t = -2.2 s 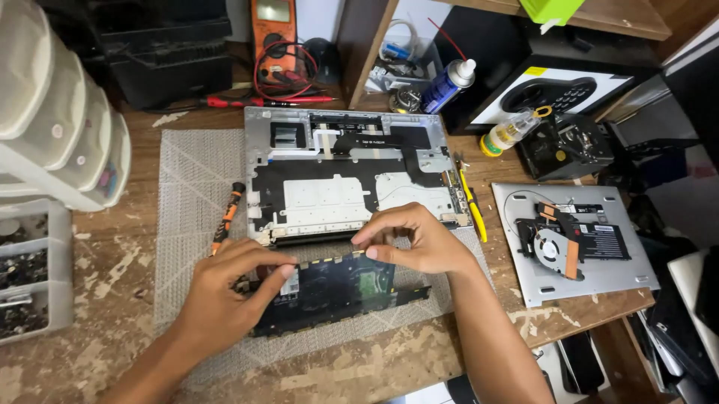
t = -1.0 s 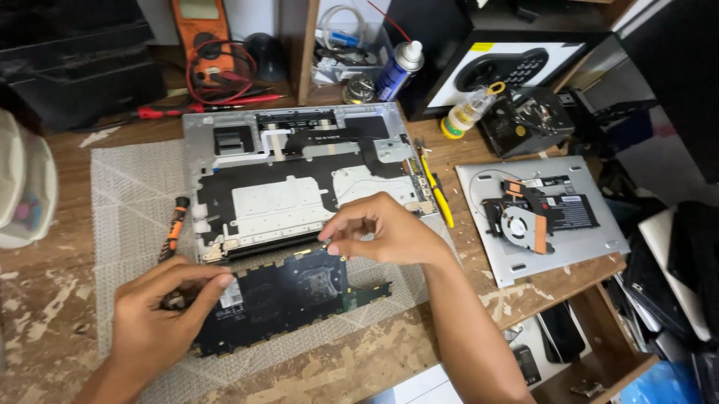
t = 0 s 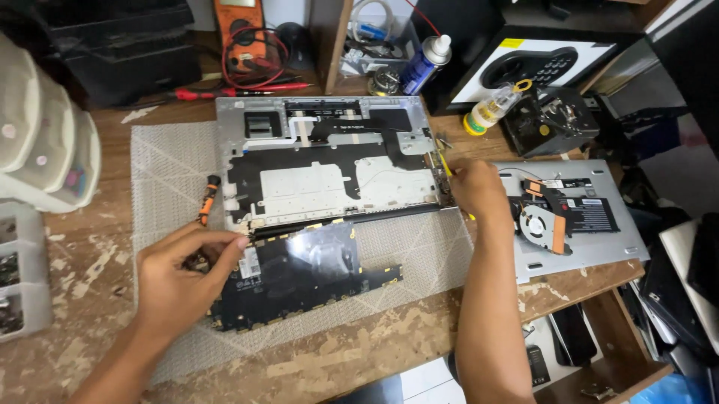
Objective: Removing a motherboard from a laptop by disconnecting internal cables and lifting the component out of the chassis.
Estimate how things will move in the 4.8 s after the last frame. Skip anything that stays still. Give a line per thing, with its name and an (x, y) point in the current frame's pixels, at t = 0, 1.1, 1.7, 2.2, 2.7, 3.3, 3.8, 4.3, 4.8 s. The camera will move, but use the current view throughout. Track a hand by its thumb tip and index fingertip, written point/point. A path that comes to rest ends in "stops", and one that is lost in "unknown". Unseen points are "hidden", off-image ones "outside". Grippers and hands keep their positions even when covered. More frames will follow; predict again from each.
small yellow-handled brush: (452, 176) (377, 177) (313, 232) (312, 232) (287, 239) (316, 229) (325, 236) (344, 230) (368, 217)
left hand: (245, 245)/(243, 238) (261, 265)/(257, 237) (264, 261)/(259, 241) (264, 263)/(256, 234) (271, 267)/(248, 214) (268, 270)/(255, 224) (265, 268)/(252, 223) (263, 265)/(246, 222) (263, 262)/(244, 220)
right hand: (465, 179)/(444, 166) (377, 183)/(366, 179) (318, 231)/(315, 235) (318, 230)/(318, 236) (293, 236)/(294, 241) (318, 228)/(318, 233) (325, 236)/(327, 239) (341, 233)/(340, 236) (355, 219)/(357, 221)

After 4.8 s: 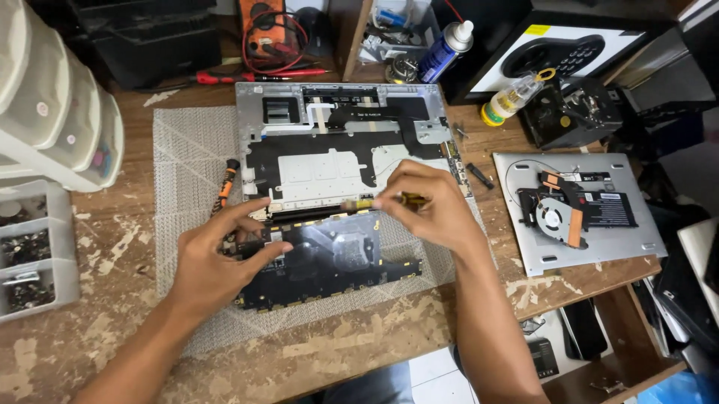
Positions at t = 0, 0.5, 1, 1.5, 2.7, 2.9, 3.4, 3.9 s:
black laptop motherboard: (315, 263) (315, 261) (313, 261) (310, 261) (322, 223) (307, 225) (296, 310) (285, 326)
small yellow-handled brush: (388, 202) (391, 204) (400, 202) (406, 212) (427, 183) (411, 192) (388, 224) (363, 229)
left hand: (283, 244)/(265, 202) (279, 244)/(266, 200) (279, 244)/(265, 202) (277, 244)/(267, 209) (226, 222)/(237, 186) (243, 231)/(253, 206) (282, 242)/(279, 207) (285, 257)/(300, 222)
right hand: (374, 204)/(376, 206) (379, 209)/(380, 210) (386, 208)/(388, 206) (391, 225)/(391, 216) (397, 193)/(390, 190) (383, 206)/(379, 201) (386, 208)/(362, 222) (354, 231)/(355, 234)

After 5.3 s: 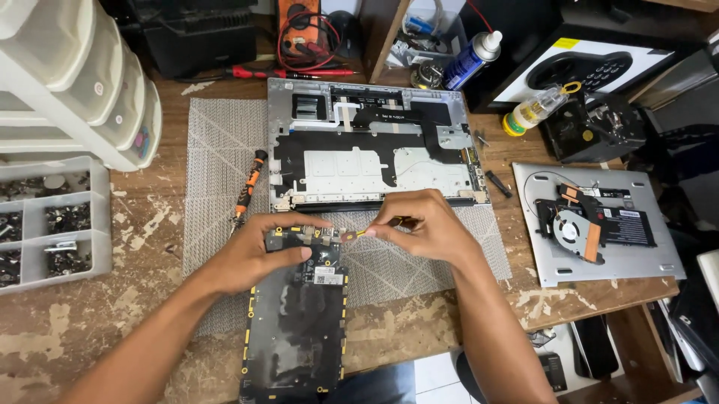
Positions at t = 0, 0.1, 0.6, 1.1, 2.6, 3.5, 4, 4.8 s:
black laptop motherboard: (295, 320) (295, 321) (292, 322) (271, 333) (261, 345) (255, 350) stops
small yellow-handled brush: (382, 229) (383, 226) (379, 231) (367, 248) (350, 250) (348, 252) (347, 252) (364, 243)
left hand: (309, 255)/(330, 225) (309, 254)/(330, 226) (308, 256)/(330, 230) (310, 268)/(333, 249) (311, 273)/(333, 251) (309, 275)/(331, 254) (310, 275)/(334, 254) (310, 278)/(331, 243)
right hand: (371, 231)/(377, 234) (376, 229)/(381, 232) (371, 235)/(373, 235) (365, 254)/(359, 251) (344, 256)/(350, 252) (342, 257)/(351, 253) (341, 259)/(349, 255) (356, 253)/(356, 250)

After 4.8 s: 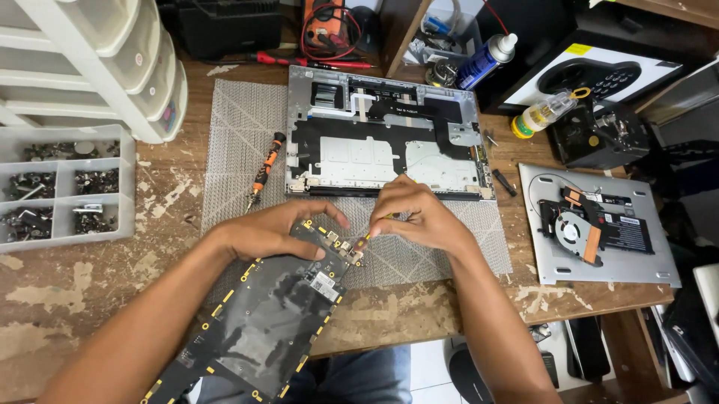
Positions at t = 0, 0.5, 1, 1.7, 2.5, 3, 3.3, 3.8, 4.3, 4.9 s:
black laptop motherboard: (270, 321) (267, 320) (265, 323) (262, 321) (266, 250) (261, 180) (245, 190) (234, 199) (247, 185) (256, 181)
small yellow-handled brush: (376, 227) (353, 224) (353, 229) (369, 217) (395, 195) (388, 193) (393, 197) (389, 204) (382, 214) (392, 203)
left hand: (325, 255)/(345, 225) (326, 262)/(345, 215) (329, 263)/(350, 220) (329, 261)/(347, 223) (323, 193)/(349, 192) (321, 222)/(314, 204) (312, 231)/(310, 205) (302, 233)/(266, 264) (311, 240)/(309, 207) (309, 223)/(320, 212)
right hand: (369, 236)/(368, 232) (344, 233)/(350, 227) (347, 232)/(348, 231) (354, 222)/(355, 224) (365, 200)/(361, 203) (364, 189)/(359, 198) (378, 203)/(368, 191) (375, 203)/(383, 213) (370, 217)/(377, 225) (380, 201)/(386, 210)

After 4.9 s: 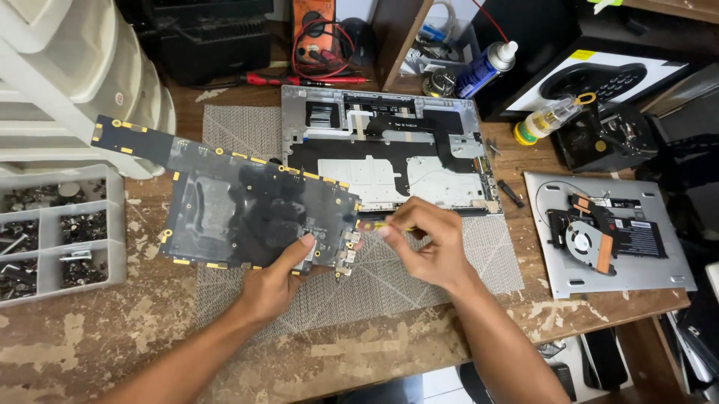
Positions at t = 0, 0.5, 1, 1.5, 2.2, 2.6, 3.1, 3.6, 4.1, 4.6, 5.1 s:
black laptop motherboard: (249, 210) (254, 207) (278, 211) (311, 230) (311, 229) (311, 233) (320, 238) (328, 248) (334, 254) (340, 263) (345, 280)
small yellow-handled brush: (393, 228) (395, 235) (405, 227) (398, 227) (401, 230) (397, 234) (406, 230) (409, 229) (419, 220) (422, 210) (437, 205)
left hand: (308, 250)/(319, 237) (312, 266)/(316, 256) (327, 264)/(331, 259) (332, 280)/(340, 257) (327, 277)/(339, 258) (323, 278)/(334, 254) (325, 292)/(332, 273) (333, 309)/(340, 285) (322, 314)/(327, 295) (342, 328)/(342, 305) (327, 339)/(317, 327)
right hand: (381, 226)/(388, 235) (384, 237)/(392, 245) (394, 231)/(403, 241) (388, 232)/(398, 242) (391, 239)/(400, 245) (389, 244)/(399, 249) (391, 237)/(400, 240) (391, 234)/(400, 241) (404, 224)/(413, 230) (408, 211)/(418, 221) (418, 203)/(424, 175)

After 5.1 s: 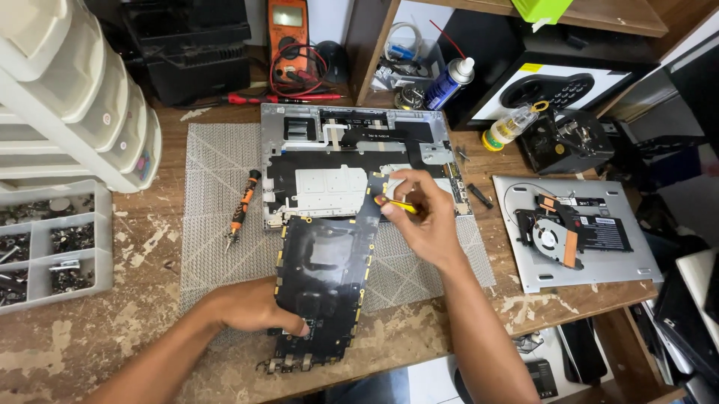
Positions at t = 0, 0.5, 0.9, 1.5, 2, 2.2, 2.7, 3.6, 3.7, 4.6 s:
black laptop motherboard: (321, 278) (323, 275) (319, 273) (312, 272) (306, 281) (297, 287) (298, 299) (243, 240) (264, 248) (317, 253)
small yellow-handled brush: (402, 205) (413, 208) (412, 208) (371, 218) (377, 230) (381, 242) (377, 244) (418, 196) (423, 207) (448, 249)
left hand: (306, 337)/(297, 327) (294, 289)/(304, 286) (277, 276)/(296, 281) (274, 233)/(332, 244) (269, 229)/(324, 247) (258, 243)/(307, 247) (322, 214)/(474, 296) (182, 279)/(281, 225) (237, 335)/(280, 203) (311, 292)/(321, 231)
right hand: (385, 204)/(390, 179) (381, 207)/(385, 173) (381, 203)/(383, 175) (362, 218)/(370, 221) (371, 233)/(378, 235) (375, 243)/(381, 245) (363, 250)/(372, 251) (403, 188)/(410, 198) (404, 202)/(410, 210) (423, 247)/(432, 247)

